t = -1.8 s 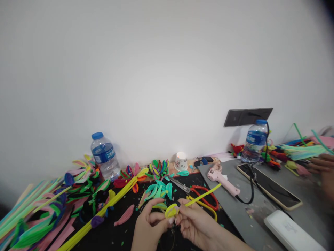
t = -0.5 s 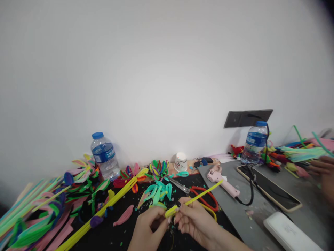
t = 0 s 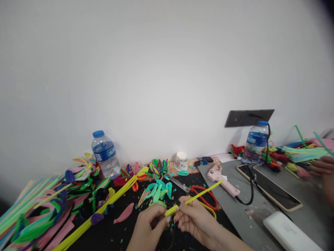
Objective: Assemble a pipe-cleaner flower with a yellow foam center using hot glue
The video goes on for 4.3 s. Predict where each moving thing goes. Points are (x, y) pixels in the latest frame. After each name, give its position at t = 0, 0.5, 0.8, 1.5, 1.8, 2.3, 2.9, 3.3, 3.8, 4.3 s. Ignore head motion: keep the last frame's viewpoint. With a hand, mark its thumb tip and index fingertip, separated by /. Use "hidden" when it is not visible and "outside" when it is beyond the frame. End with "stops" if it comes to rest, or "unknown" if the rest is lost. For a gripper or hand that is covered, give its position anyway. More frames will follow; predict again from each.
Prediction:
yellow pipe cleaner with coiled end: (173, 210) (173, 210) (173, 210) (177, 200) (175, 203) (177, 199) stops
left hand: (169, 217)/(169, 225) (168, 217)/(165, 226) (167, 217)/(164, 228) (166, 212)/(170, 217) (169, 215)/(165, 218) (158, 197)/(157, 195) (157, 199)/(153, 196) (157, 200)/(151, 198) (154, 196)/(153, 192) (159, 208)/(154, 190)
right hand: (177, 201)/(180, 206) (177, 202)/(180, 205) (177, 201)/(179, 205) (181, 194)/(184, 197) (180, 197)/(182, 200) (181, 193)/(184, 197) stops

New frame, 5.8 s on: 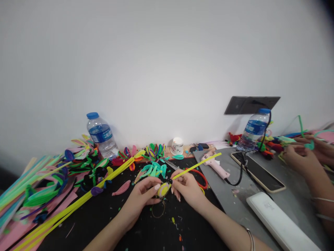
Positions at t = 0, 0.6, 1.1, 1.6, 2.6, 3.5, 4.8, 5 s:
yellow pipe cleaner with coiled end: (165, 188) (164, 189) (164, 190) (163, 190) (165, 194) (159, 182) (160, 185) (160, 185)
pink hot glue gun: (214, 162) (214, 162) (214, 162) (214, 162) (214, 162) (210, 159) (183, 172) (183, 172)
left hand: (161, 185)/(161, 184) (162, 190)/(159, 180) (162, 192)/(161, 182) (162, 190)/(159, 182) (163, 193)/(163, 192) (158, 181)/(153, 178) (157, 186)/(155, 181) (157, 186)/(155, 181)
right hand: (169, 180)/(172, 180) (170, 180)/(171, 180) (168, 184)/(169, 183) (168, 183)/(168, 183) (173, 176)/(175, 178) (213, 168)/(216, 162) (182, 178)/(188, 186) (182, 178)/(188, 186)

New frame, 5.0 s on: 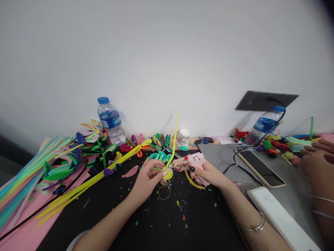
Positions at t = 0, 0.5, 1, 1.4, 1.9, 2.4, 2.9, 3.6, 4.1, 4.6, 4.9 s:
right hand: (190, 168)/(194, 176) (192, 167)/(194, 173) (191, 167)/(195, 173) (191, 168)/(195, 174) (191, 167)/(196, 174) (191, 168)/(194, 173) (191, 168)/(194, 173) (193, 166)/(195, 172) (195, 165)/(193, 167) (191, 170)/(191, 172) (191, 171)/(191, 173)

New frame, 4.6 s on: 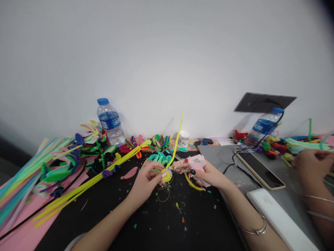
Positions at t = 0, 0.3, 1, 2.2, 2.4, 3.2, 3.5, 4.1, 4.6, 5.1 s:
left hand: (165, 174)/(163, 170) (165, 175)/(163, 171) (165, 174)/(162, 170) (165, 173)/(162, 170) (165, 172)/(162, 168) (164, 170)/(160, 166) stops

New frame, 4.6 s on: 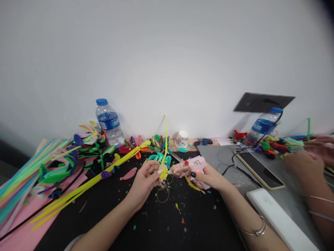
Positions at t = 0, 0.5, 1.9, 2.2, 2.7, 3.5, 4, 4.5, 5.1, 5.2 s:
yellow pipe cleaner with coiled end: (164, 172) (164, 173) (167, 177) (167, 176) (165, 174) (164, 173) (164, 173) (164, 171) (167, 175) (169, 178)
pink hot glue gun: (192, 166) (191, 166) (193, 165) (194, 165) (194, 165) (191, 168) (192, 166) (202, 148) (211, 152) (218, 160)
left hand: (163, 170)/(159, 165) (163, 171)/(159, 166) (168, 176)/(162, 171) (167, 176)/(162, 170) (164, 173)/(160, 168) (164, 171)/(160, 166) (164, 172)/(160, 166) (165, 171)/(159, 166) (167, 175)/(163, 170) (169, 177)/(165, 173)
right hand: (191, 174)/(189, 175) (191, 174)/(189, 180) (191, 173)/(190, 176) (193, 173)/(191, 176) (194, 174)/(191, 175) (191, 178)/(189, 180) (191, 175)/(187, 174) (202, 155)/(201, 152) (210, 155)/(214, 151) (204, 153)/(204, 148)

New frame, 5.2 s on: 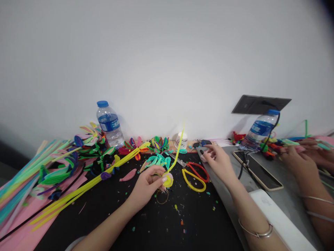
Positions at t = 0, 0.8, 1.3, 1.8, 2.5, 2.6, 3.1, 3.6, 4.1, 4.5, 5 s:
yellow pipe cleaner with coiled end: (169, 178) (167, 175) (164, 171) (163, 171) (165, 171) (165, 171) (167, 172) (169, 171) (172, 171) (173, 169) (171, 169)
left hand: (168, 178)/(165, 173) (166, 174)/(162, 168) (164, 170)/(160, 165) (163, 170)/(158, 163) (163, 172)/(159, 165) (164, 172)/(159, 165) (167, 173)/(160, 168) (169, 174)/(164, 168) (171, 175)/(166, 168) (171, 174)/(165, 165) (166, 170)/(162, 166)
right hand: (203, 154)/(203, 149) (184, 168)/(189, 172) (181, 173)/(186, 180) (176, 178)/(182, 185) (172, 180)/(176, 186) (171, 180)/(176, 186) (165, 179)/(172, 185) (169, 176)/(174, 182) (173, 173)/(175, 176) stops

